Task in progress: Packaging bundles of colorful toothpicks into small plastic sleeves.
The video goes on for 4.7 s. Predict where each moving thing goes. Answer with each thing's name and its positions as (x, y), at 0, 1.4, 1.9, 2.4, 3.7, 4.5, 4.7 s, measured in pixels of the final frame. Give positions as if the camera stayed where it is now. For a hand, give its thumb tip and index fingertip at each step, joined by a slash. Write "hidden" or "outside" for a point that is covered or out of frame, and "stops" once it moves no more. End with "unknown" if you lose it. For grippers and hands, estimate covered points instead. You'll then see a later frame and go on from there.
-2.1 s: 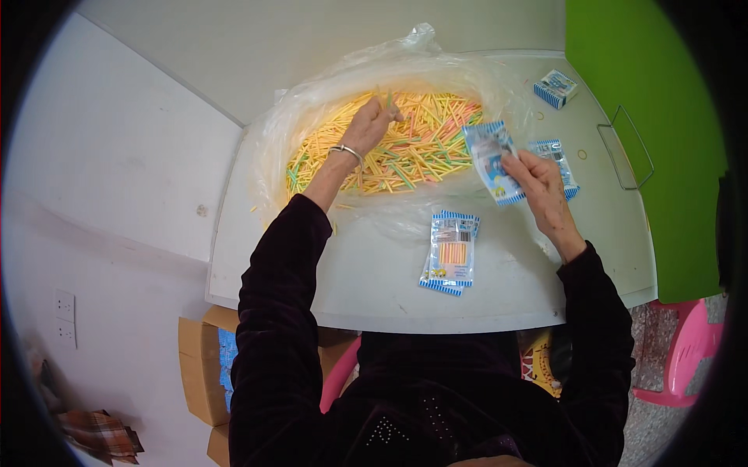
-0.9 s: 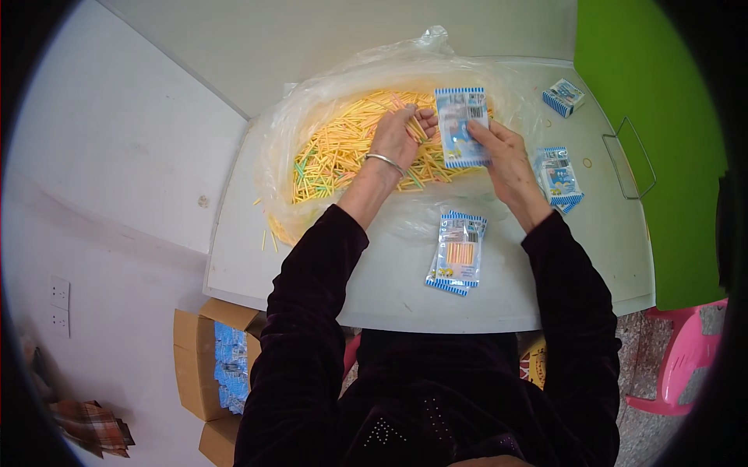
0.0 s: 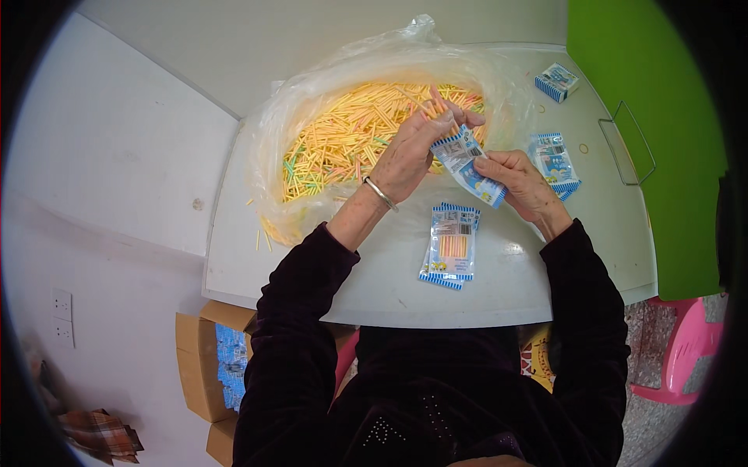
blue striped plastic sleeve: (470, 166) (454, 150) (450, 151) (451, 167) (454, 183) (450, 244) (449, 246)
bunch of colorful toothpicks: (439, 113) (445, 118) (451, 156) (453, 172) (454, 193) (449, 250) (448, 250)
left hand: (447, 110)/(471, 119) (418, 77)/(429, 73) (452, 139)/(459, 108) (457, 156)/(458, 121) (457, 167)/(462, 134) (450, 224)/(463, 196) (461, 228)/(474, 199)
right hand: (477, 163)/(466, 170) (468, 145)/(453, 152) (464, 152)/(448, 156) (454, 181)/(446, 178) (456, 196)/(449, 195) (557, 158)/(569, 160) (557, 157)/(566, 157)

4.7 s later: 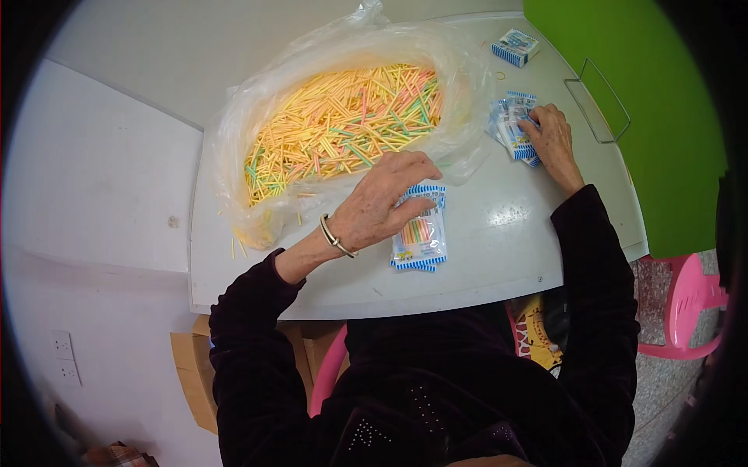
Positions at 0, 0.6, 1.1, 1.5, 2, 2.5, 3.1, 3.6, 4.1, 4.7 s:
blue striped plastic sleeve: (514, 123) (427, 141) (420, 173) (422, 154) (432, 126) (439, 122) (376, 39) (327, 59) (375, 90) (375, 108)
bunch of colorful toothpicks: hidden hidden hidden hidden hidden hidden (343, 97) (368, 116) (313, 68) (321, 59)
left hand: (426, 209)/(435, 177) (434, 134)/(426, 134) (413, 155)/(413, 151) (399, 132)/(397, 125) (338, 145)/(346, 120) (338, 132)/(340, 123) (354, 92)/(367, 100) (376, 97)/(387, 105) (314, 51)/(326, 56) (322, 37)/(354, 48)
right hand: (524, 123)/(534, 122) (459, 144)/(459, 120) (444, 163)/(444, 163) (452, 154)/(460, 162) (466, 127)/(476, 145) (467, 125)/(477, 145) (409, 53)/(399, 60) (351, 64)/(344, 73) (405, 96)/(403, 105) (411, 117)/(406, 127)

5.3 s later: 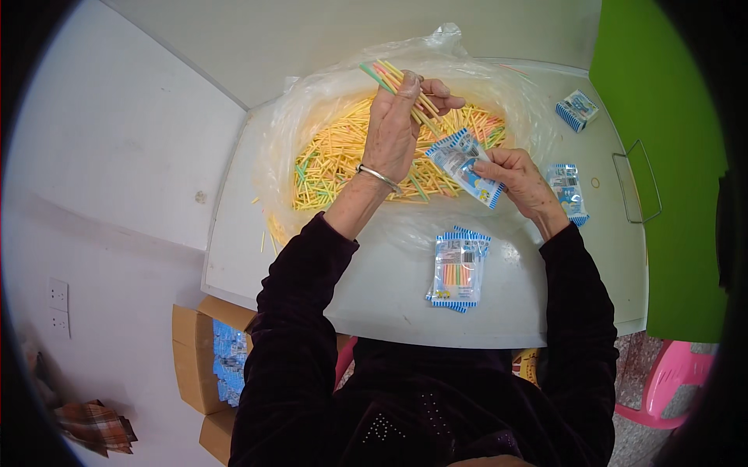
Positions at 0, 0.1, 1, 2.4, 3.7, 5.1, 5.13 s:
blue striped plastic sleeve: (466, 169) (467, 163) (472, 168) (471, 166) (474, 156) (458, 260) (458, 260)
bunch of colorful toothpicks: (407, 93) (404, 94) (423, 123) (454, 133) (476, 160) (460, 263) (460, 263)
left hand: (410, 72)/(440, 91) (408, 73)/(440, 92) (444, 116)/(458, 129) (460, 126)/(461, 112) (469, 136)/(466, 122) (453, 155)/(446, 132) (449, 152)/(443, 128)
right hand: (478, 167)/(471, 171) (478, 168)/(471, 174) (482, 171)/(471, 174) (481, 168)/(468, 165) (485, 156)/(471, 144) (562, 190)/(576, 182) (563, 188)/(578, 180)

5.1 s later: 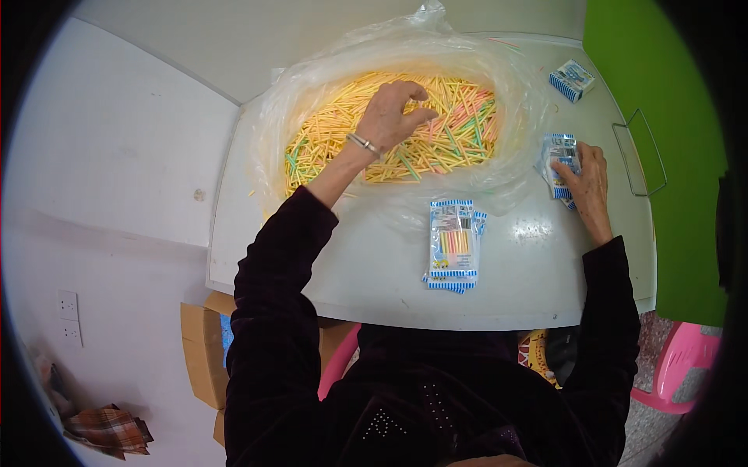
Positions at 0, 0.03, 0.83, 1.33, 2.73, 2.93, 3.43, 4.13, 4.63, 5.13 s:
blue striped plastic sleeve: (563, 163) (563, 163) (571, 157) (580, 156) (441, 84) (454, 87) (460, 94) (454, 123) (448, 138) (453, 144)
bunch of colorful toothpicks: hidden hidden hidden hidden (422, 105) (426, 110) (427, 99) (384, 78) (408, 87) (403, 85)
left hand: (442, 131)/(434, 109) (439, 129)/(431, 105) (435, 157)/(441, 141) (434, 153)/(436, 142) (425, 85)/(443, 82) (415, 83)/(428, 81) (439, 87)/(441, 85) (380, 53)/(392, 62) (404, 63)/(417, 73) (390, 58)/(410, 68)
right hand: (562, 163)/(576, 154) (563, 161)/(579, 152) (581, 157)/(593, 143) (586, 158)/(591, 161) (452, 83)/(442, 79) (461, 86)/(452, 81) (471, 96)/(456, 89) (464, 120)/(456, 117) (452, 129)/(447, 129) (457, 131)/(450, 140)

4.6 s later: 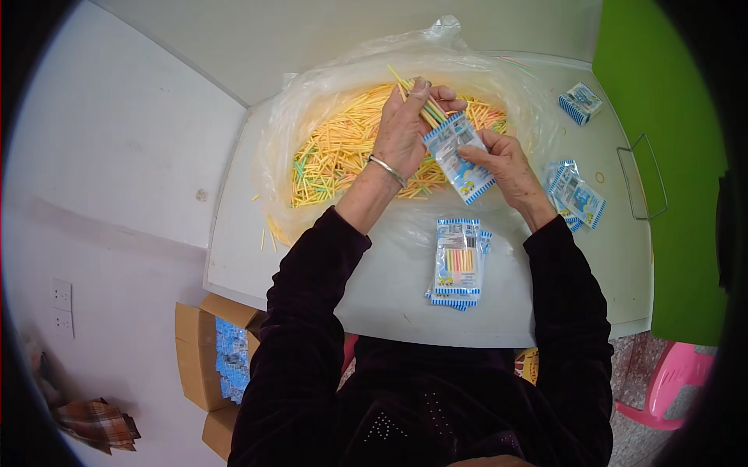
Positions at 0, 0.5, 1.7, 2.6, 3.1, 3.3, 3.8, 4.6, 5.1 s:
blue striped plastic sleeve: (462, 158) (466, 164) (462, 172) (460, 176) (462, 171) (463, 169) (463, 172) (456, 147) (467, 194)
bunch of colorful toothpicks: (423, 103) (420, 101) (415, 103) (413, 106) (422, 115) (424, 121) (436, 125) (456, 155) (467, 202)
left hand: (421, 79)/(433, 90) (409, 73)/(427, 85) (405, 74)/(425, 84) (402, 78)/(420, 87) (412, 90)/(431, 98) (420, 102)/(435, 109) (449, 125)/(457, 124) (456, 131)/(446, 100) (468, 187)/(464, 154)
right hand: (464, 147)/(458, 147) (468, 150)/(461, 159) (469, 154)/(459, 158) (467, 161)/(458, 170) (470, 158)/(457, 158) (473, 156)/(461, 159) (467, 158)/(454, 151) (468, 149)/(455, 138) (513, 161)/(502, 147)

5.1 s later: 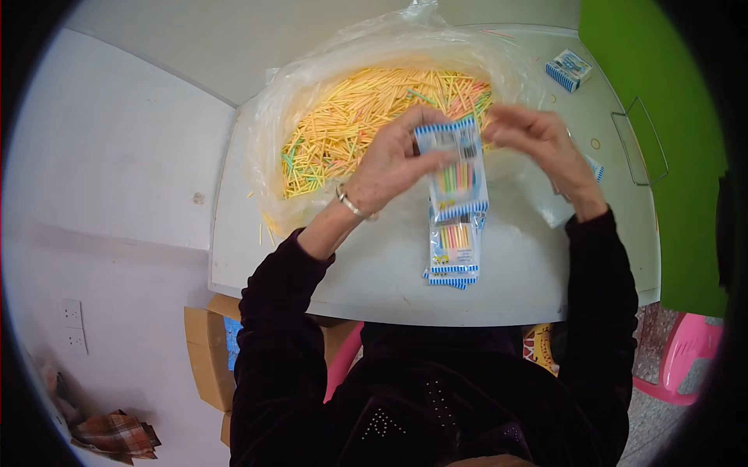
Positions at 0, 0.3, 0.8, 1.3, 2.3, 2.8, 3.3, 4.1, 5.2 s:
blue striped plastic sleeve: (453, 168) (452, 233) stops
blue striped plastic sleeve: (593, 170) (593, 170) (576, 136) (489, 171) (549, 109) (552, 105) (466, 41) (465, 116) (460, 139)
bunch of colorful toothpicks: (455, 176) (452, 236) stops
bunch of colorful toothpicks: hidden hidden hidden hidden hidden hidden (443, 108) (390, 79) (425, 92)
left hand: (454, 160)/(448, 128) (441, 222)/(444, 190) (472, 170)/(467, 140) (476, 170)/(472, 164) (469, 118)/(456, 104) (449, 102)/(446, 97) (455, 97)/(463, 110) (398, 62)/(409, 73) (439, 85)/(462, 98)
right hand: (500, 131)/(488, 118) (577, 146)/(584, 143) (582, 134)/(585, 138) (489, 176)/(494, 174) (555, 110)/(553, 127) (550, 105)/(549, 125) (473, 45)/(459, 46) (476, 114)/(473, 124) (466, 135)/(457, 139)

